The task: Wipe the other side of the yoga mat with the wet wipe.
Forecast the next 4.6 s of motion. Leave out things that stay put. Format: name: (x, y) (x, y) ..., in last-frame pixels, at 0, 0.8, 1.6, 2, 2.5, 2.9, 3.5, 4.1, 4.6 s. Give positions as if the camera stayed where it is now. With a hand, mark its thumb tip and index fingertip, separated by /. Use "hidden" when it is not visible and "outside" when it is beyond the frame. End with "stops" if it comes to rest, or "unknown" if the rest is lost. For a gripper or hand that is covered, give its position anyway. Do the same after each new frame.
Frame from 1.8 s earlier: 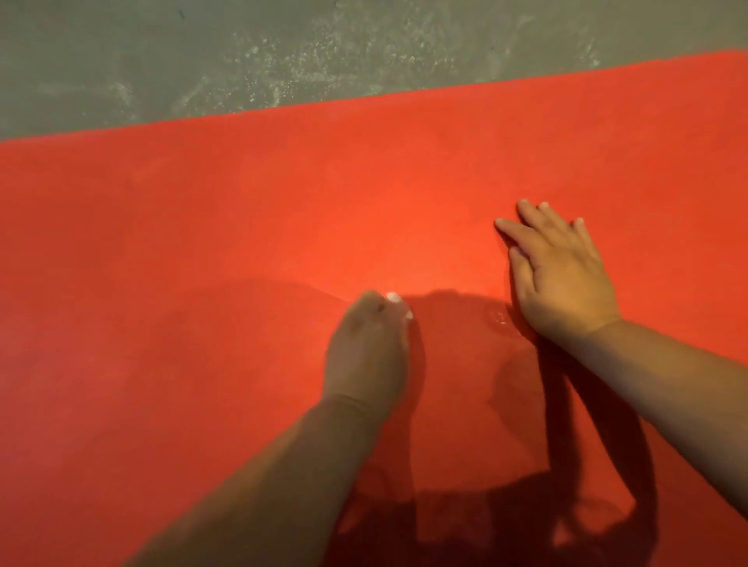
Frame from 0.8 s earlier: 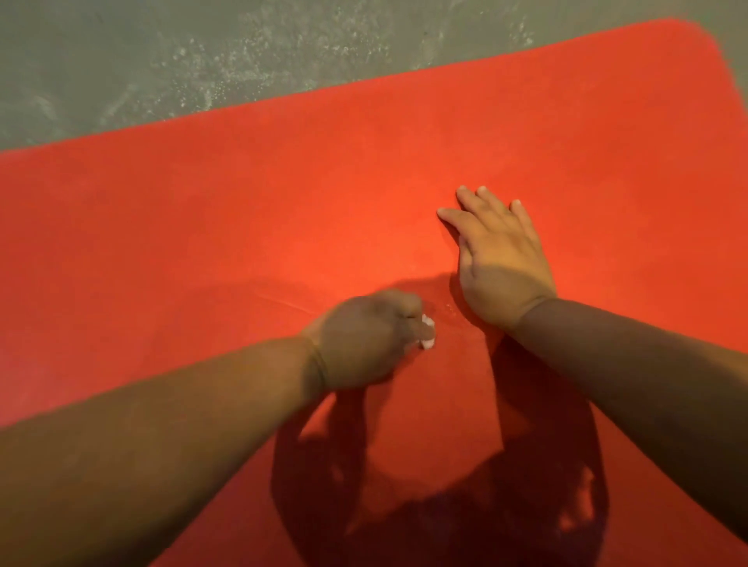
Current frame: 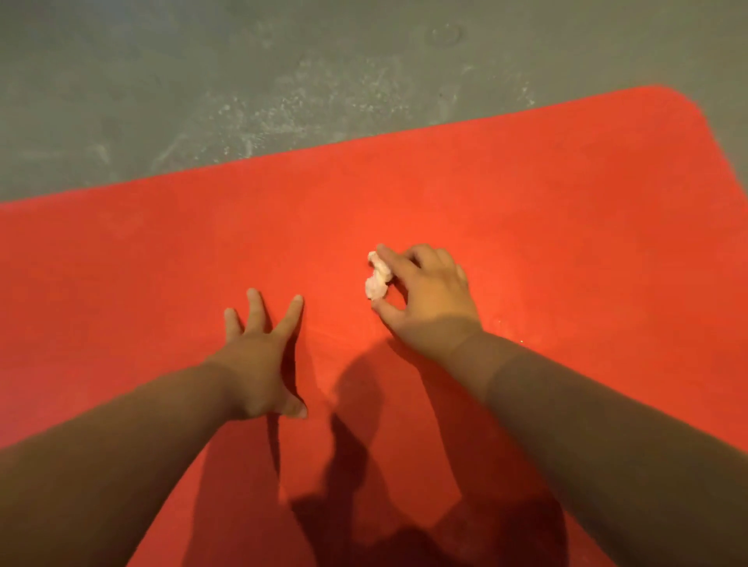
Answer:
crumpled white wet wipe: (378, 277) (411, 283) (364, 377) (435, 330) (494, 335) (355, 447) (415, 411) outside outside
left hand: (308, 412)/(295, 289) (303, 412)/(304, 286) (289, 451)/(298, 334) (296, 476)/(295, 368) (288, 510)/(294, 405) (279, 527)/(295, 420) outside/(299, 456) outside/(382, 544) outside
right hand: (375, 294)/(372, 259) (416, 285)/(426, 289) (378, 395)/(363, 381) (446, 347)/(433, 337) (512, 350)/(508, 339) (366, 454)/(364, 445) (433, 422)/(430, 414) (412, 532)/(384, 530) (527, 519)/(501, 454)

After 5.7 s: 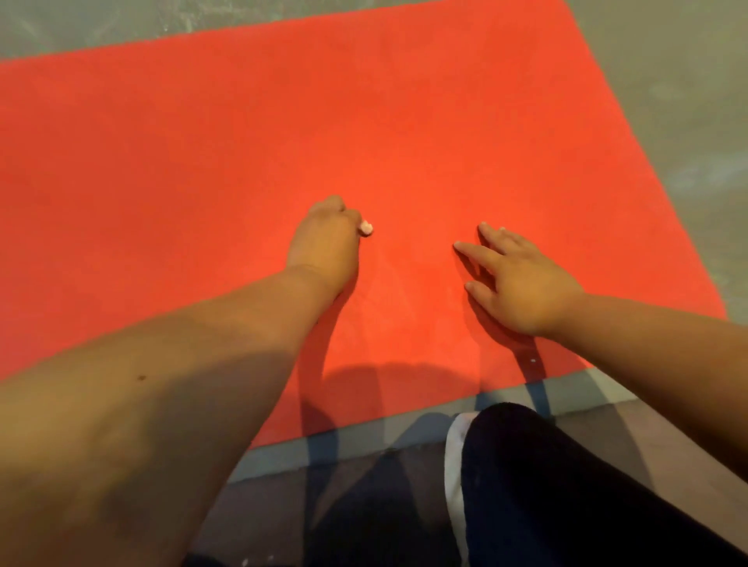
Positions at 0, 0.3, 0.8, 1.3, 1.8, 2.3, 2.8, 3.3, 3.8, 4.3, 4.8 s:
crumpled white wet wipe: (365, 227) (437, 308) (462, 314) (296, 312) (175, 371) (292, 393) (495, 356) (471, 373) (535, 334) (529, 337) (487, 351)
left hand: (350, 220)/(352, 216) (434, 310)/(418, 307) (443, 319)/(448, 302) (286, 313)/(287, 309) (167, 379)/(169, 376) (281, 422)/(288, 419) (493, 365)/(494, 348) (378, 351)/(387, 315) (427, 332)/(438, 305) (433, 326)/(445, 294) (419, 311)/(430, 291)
right hand: (465, 282)/(456, 236) (463, 283)/(454, 236) (466, 287)/(457, 239) (471, 304)/(455, 255) (436, 338)/(412, 289) (472, 345)/(449, 292) (523, 320)/(503, 277) (467, 366)/(457, 361) (544, 357)/(536, 358) (544, 346)/(522, 341) (494, 348)/(482, 347)

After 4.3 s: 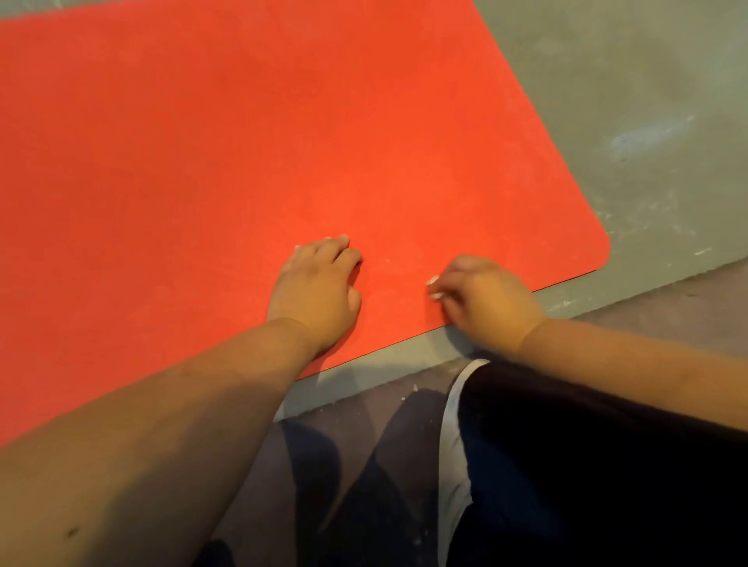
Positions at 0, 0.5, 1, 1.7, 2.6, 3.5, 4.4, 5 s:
crumpled white wet wipe: (435, 286) (395, 305) (370, 303) (382, 279) (367, 260) (373, 156) (448, 79) (427, 51)
left hand: (343, 288)/(354, 257) (327, 274)/(340, 254) (308, 248)/(304, 227) (310, 251)/(304, 229) (304, 159)/(295, 134) (298, 159)/(292, 131) (281, 122)/(270, 103) (273, 108)/(266, 81)
right hand: (448, 293)/(430, 291) (400, 299)/(392, 301) (375, 303)/(369, 309) (380, 278)/(383, 284) (368, 261)/(366, 270) (376, 152)/(378, 162) (450, 72)/(446, 75) (426, 44)/(423, 46)

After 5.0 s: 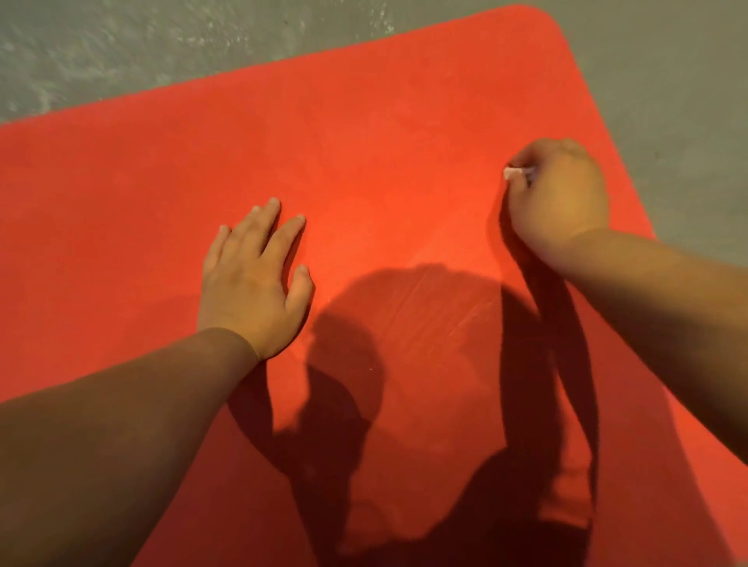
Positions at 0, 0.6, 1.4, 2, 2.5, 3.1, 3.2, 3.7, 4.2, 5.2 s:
crumpled white wet wipe: (518, 173) (458, 184) (405, 149) (487, 114) (509, 88) (476, 47) (399, 76) (425, 52) (463, 37) (549, 111)
left hand: (300, 266)/(293, 217) (297, 267)/(293, 219) (279, 195)/(271, 155) (279, 191)/(270, 158) (332, 146)/(315, 105) (329, 144)/(314, 106) (330, 144)/(315, 108) (329, 144)/(314, 109) (329, 144)/(313, 108) (415, 186)/(386, 101)
right hand: (517, 167)/(512, 164) (458, 178)/(454, 179) (423, 154)/(409, 154) (506, 117)/(489, 112) (524, 85)/(512, 80) (489, 48)/(479, 43) (411, 74)/(397, 69) (442, 46)/(426, 47) (478, 38)/(468, 40) (558, 107)/(555, 113)

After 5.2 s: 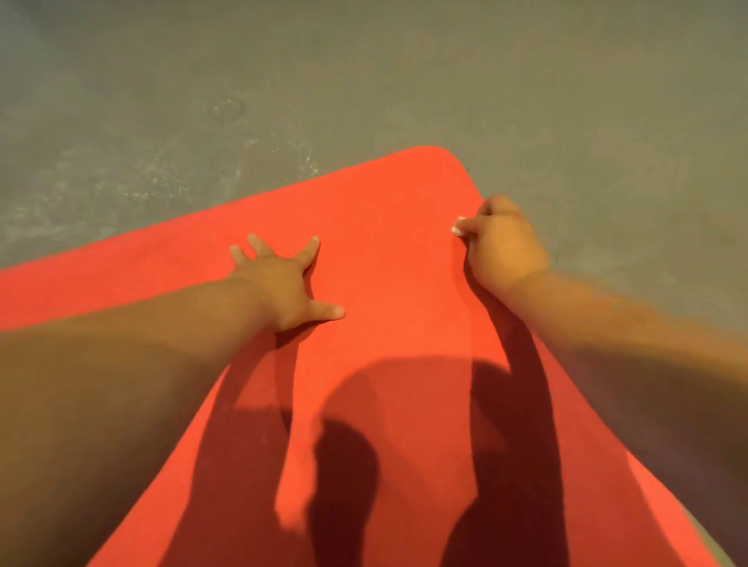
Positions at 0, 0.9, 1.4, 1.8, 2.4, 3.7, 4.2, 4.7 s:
crumpled white wet wipe: (458, 227) (402, 191) (432, 240) (445, 337) (456, 252) (453, 314) (498, 321) (521, 289)
left hand: (345, 308)/(313, 233) (344, 309)/(316, 222) (341, 311)/(318, 221) (345, 350)/(319, 271) (327, 397)/(323, 281) (320, 397)/(324, 281) (372, 421)/(372, 303) (371, 418)/(374, 299)
right hand: (464, 226)/(465, 227) (414, 193)/(405, 194) (440, 240)/(434, 254) (454, 348)/(440, 350) (464, 256)/(465, 261) (468, 324)/(463, 325) (522, 325)/(506, 320) (547, 294)/(529, 289)

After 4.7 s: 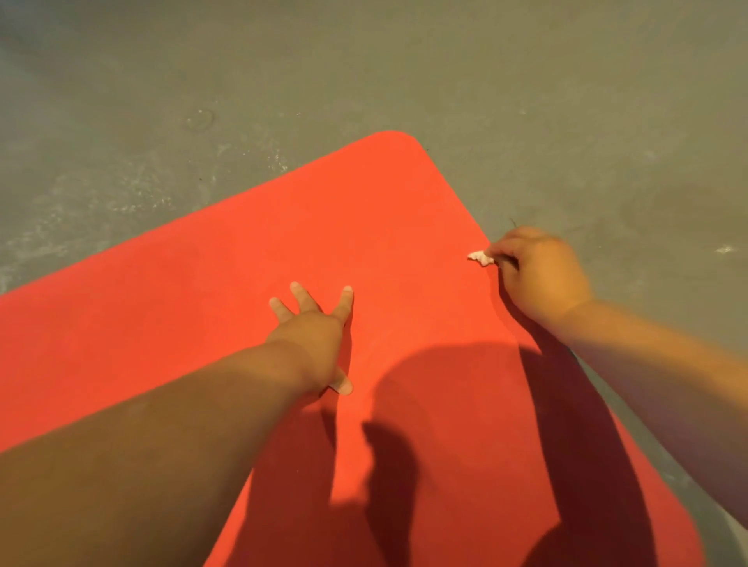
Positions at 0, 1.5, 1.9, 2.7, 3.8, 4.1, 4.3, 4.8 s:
crumpled white wet wipe: (482, 257) (497, 346) (494, 424) (521, 342) (496, 409) (563, 429) (573, 469) (598, 560)
left hand: (349, 387)/(344, 281) (434, 415)/(365, 334) (429, 433)/(364, 334) (422, 440)/(369, 333) (434, 505)/(424, 417) outside/(454, 429) outside/(462, 439) outside/(472, 460)
right hand: (505, 259)/(489, 256) (515, 352)/(500, 346) (519, 429)/(507, 428) (541, 350)/(528, 346) (520, 424)/(503, 413) (586, 457)/(565, 441) (598, 490)/(582, 479) outside

